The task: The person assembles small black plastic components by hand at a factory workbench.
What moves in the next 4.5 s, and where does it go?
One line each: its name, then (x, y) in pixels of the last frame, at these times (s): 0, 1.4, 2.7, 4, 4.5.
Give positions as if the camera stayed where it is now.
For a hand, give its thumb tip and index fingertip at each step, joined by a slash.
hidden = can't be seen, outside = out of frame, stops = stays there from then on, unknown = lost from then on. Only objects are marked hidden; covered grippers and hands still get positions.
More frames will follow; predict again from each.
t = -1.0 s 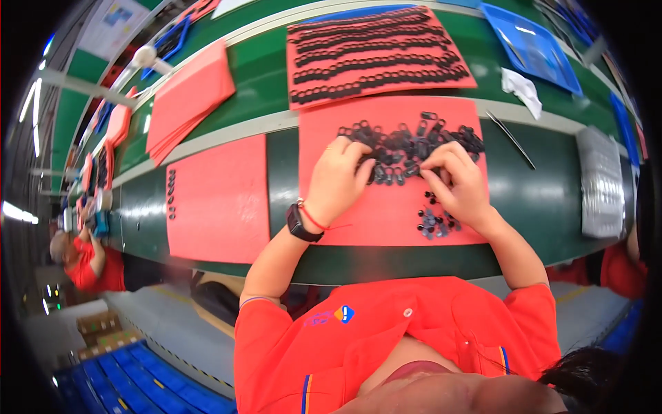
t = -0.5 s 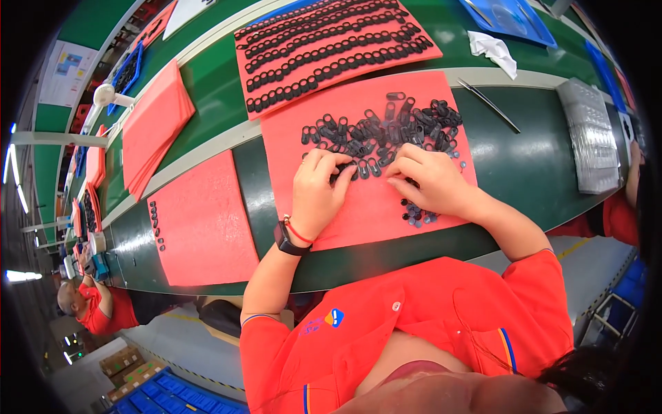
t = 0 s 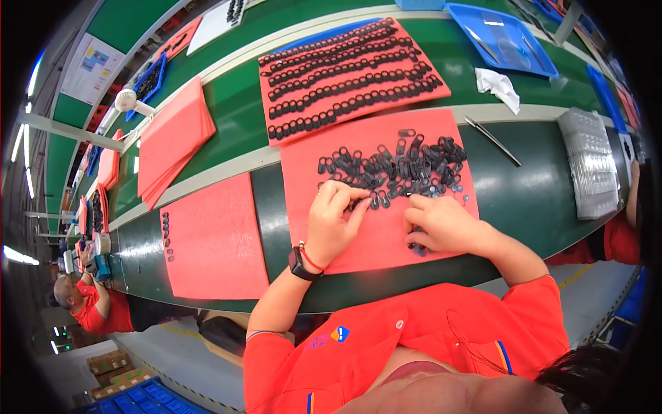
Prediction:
small black oval plastic component: hidden hidden (136, 279) hidden (149, 267)
left hand: (364, 200)/(364, 194) (267, 292)/(244, 270) (180, 256)/(166, 258) (149, 253)/(140, 261) (146, 269)/(146, 270)
right hand: (413, 239)/(417, 227) (416, 225)/(421, 217) (416, 223)/(420, 217) (343, 273)/(341, 273) (333, 278)/(333, 276)

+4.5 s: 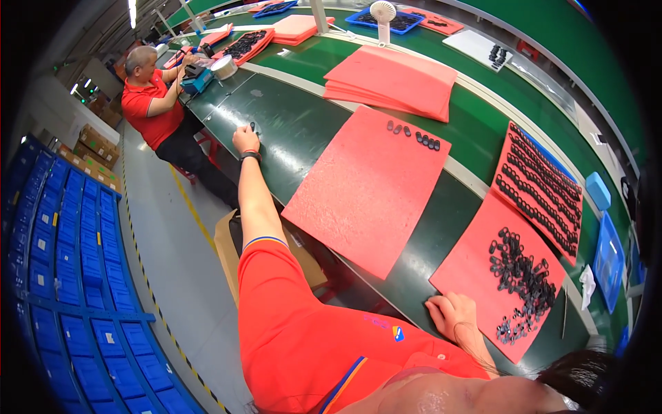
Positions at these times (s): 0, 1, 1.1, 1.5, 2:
small black oval plastic component: (252, 126) (333, 213) (337, 217) (341, 189) hidden
left hand: (249, 124)/(247, 125) (328, 212)/(331, 204) (332, 214)/(337, 205) (334, 184)/(338, 177) (252, 111)/(253, 119)
right hand: (432, 304)/(436, 303) (430, 296)/(434, 294) (429, 296)/(434, 294) (429, 297)/(433, 295) (427, 317)/(428, 315)

